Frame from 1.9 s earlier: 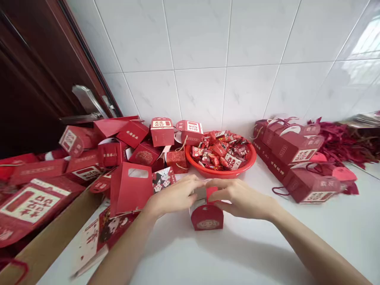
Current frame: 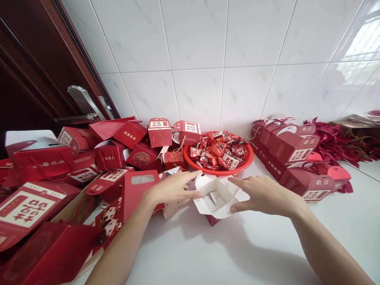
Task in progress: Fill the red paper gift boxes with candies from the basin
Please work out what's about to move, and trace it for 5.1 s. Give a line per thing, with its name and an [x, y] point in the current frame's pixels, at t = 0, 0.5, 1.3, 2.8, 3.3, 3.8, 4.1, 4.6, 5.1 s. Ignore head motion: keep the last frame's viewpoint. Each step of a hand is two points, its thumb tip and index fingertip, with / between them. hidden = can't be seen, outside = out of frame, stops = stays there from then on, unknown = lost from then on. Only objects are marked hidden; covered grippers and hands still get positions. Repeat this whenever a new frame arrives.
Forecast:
red patterned candy packet: hidden hidden hidden hidden hidden [224, 142] [223, 142] [224, 143] [231, 138]
left hand: [204, 194]/[203, 172] [201, 166]/[204, 162] [215, 173]/[208, 171] [229, 166]/[224, 164] [224, 146]/[225, 151] unknown
right hand: [229, 208]/[230, 186] [239, 175]/[235, 168] [214, 165]/[214, 154] [233, 144]/[236, 138] [223, 149]/[225, 150] [229, 146]/[234, 145] [230, 148]/[233, 146] [225, 147]/[230, 144] [236, 139]/[236, 137]

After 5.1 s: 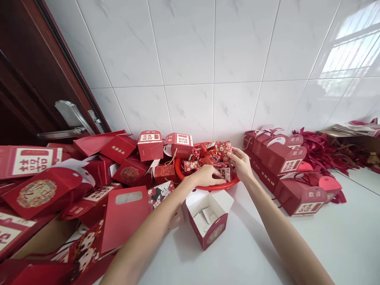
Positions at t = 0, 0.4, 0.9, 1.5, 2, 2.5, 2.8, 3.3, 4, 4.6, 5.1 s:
red patterned candy packet: [223, 150] [228, 150] [227, 151] [228, 151] [227, 152] [221, 152] [220, 152] [222, 153] [221, 153] [212, 157] [210, 161]
left hand: [224, 179]/[220, 183] [221, 180]/[217, 185] [210, 151]/[210, 154] [196, 177]/[201, 178] [204, 171]/[206, 169] [203, 158]/[203, 157] [200, 161]/[203, 158] [198, 164]/[205, 161] [203, 166]/[203, 156] [206, 168]/[207, 158] [208, 166]/[207, 161]
right hand: [227, 152]/[228, 150] [230, 152]/[231, 151] [229, 151]/[230, 151] [229, 151]/[229, 150] [228, 151]/[229, 151] [222, 153]/[224, 153] [220, 155]/[223, 154] [220, 156]/[222, 154] [219, 155]/[221, 152] [213, 159]/[215, 158] [210, 164]/[209, 162]

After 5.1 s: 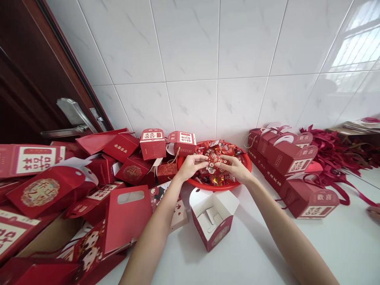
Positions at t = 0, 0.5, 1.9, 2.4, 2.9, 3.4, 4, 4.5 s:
red patterned candy packet: [214, 160] [218, 156] [222, 155] stops
left hand: [212, 165]/[210, 160] [190, 163]/[195, 159] [200, 172]/[204, 171] [200, 159]/[200, 157] [205, 167]/[206, 161] [200, 165]/[204, 155] [205, 181]/[208, 182] [206, 164]/[207, 166]
right hand: [214, 163]/[213, 161] [220, 156]/[220, 157] [224, 152]/[224, 154] stops

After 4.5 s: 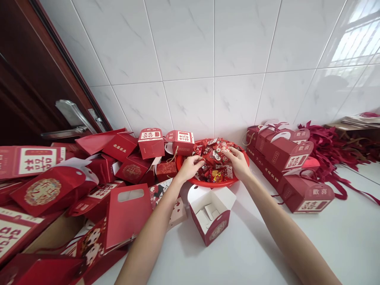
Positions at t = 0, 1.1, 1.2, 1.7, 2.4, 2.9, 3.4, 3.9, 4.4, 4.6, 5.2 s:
red and gold wrapped candy: hidden hidden hidden hidden hidden hidden [194, 156] [203, 148] stops
right hand: [222, 149]/[221, 151] [222, 149]/[221, 151] [222, 149]/[222, 152] [222, 149]/[221, 151] [222, 149]/[221, 150] [224, 148]/[224, 149] [224, 148]/[224, 149] [227, 147]/[227, 149] stops

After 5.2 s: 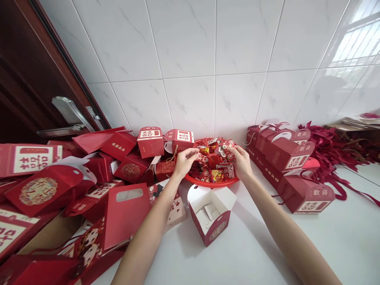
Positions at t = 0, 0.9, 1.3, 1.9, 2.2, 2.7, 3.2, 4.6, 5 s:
red patterned candy packet: [226, 150] [224, 151] [223, 150] [224, 150] [223, 150] [220, 149] [222, 147] [232, 139] [233, 139]
left hand: [199, 154]/[200, 151] [199, 151]/[198, 150] [209, 158]/[207, 158] [206, 160]/[207, 157] [207, 160]/[207, 156] [209, 162]/[207, 152] [201, 155]/[203, 152] [194, 150]/[195, 153] [191, 165]/[196, 161]
right hand: [228, 147]/[229, 150] [226, 147]/[226, 150] [226, 148]/[225, 149] [225, 148]/[225, 149] [225, 148]/[225, 147] [221, 150]/[222, 149] [223, 149]/[223, 145] [233, 142]/[233, 137] [233, 142]/[233, 138]

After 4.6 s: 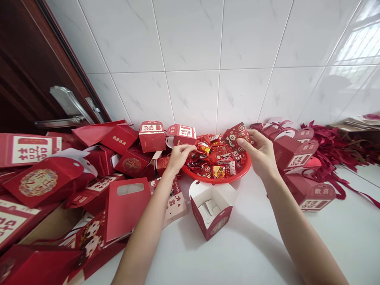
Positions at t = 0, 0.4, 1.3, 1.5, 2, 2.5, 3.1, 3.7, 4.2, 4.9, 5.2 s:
red patterned candy packet: [237, 135] [237, 136] [239, 136] [239, 134] [239, 136] [240, 135] [241, 134] [241, 135] [235, 138] [211, 183] [211, 181]
left hand: [196, 146]/[197, 149] [192, 161]/[198, 157] [202, 164]/[204, 166] [201, 163]/[205, 161] [202, 167]/[206, 164] [202, 155]/[203, 157] [202, 149]/[201, 150] [208, 162]/[211, 162] [208, 175]/[206, 180] [193, 206]/[196, 195] [194, 209]/[195, 199]
right hand: [237, 138]/[237, 134] [237, 138]/[237, 134] [239, 138]/[238, 134] [239, 138]/[238, 134] [239, 138]/[238, 134] [241, 137]/[240, 134] [241, 137]/[241, 133] [241, 137]/[241, 133] [237, 140]/[235, 137] [210, 185]/[212, 185] [211, 186]/[208, 184]

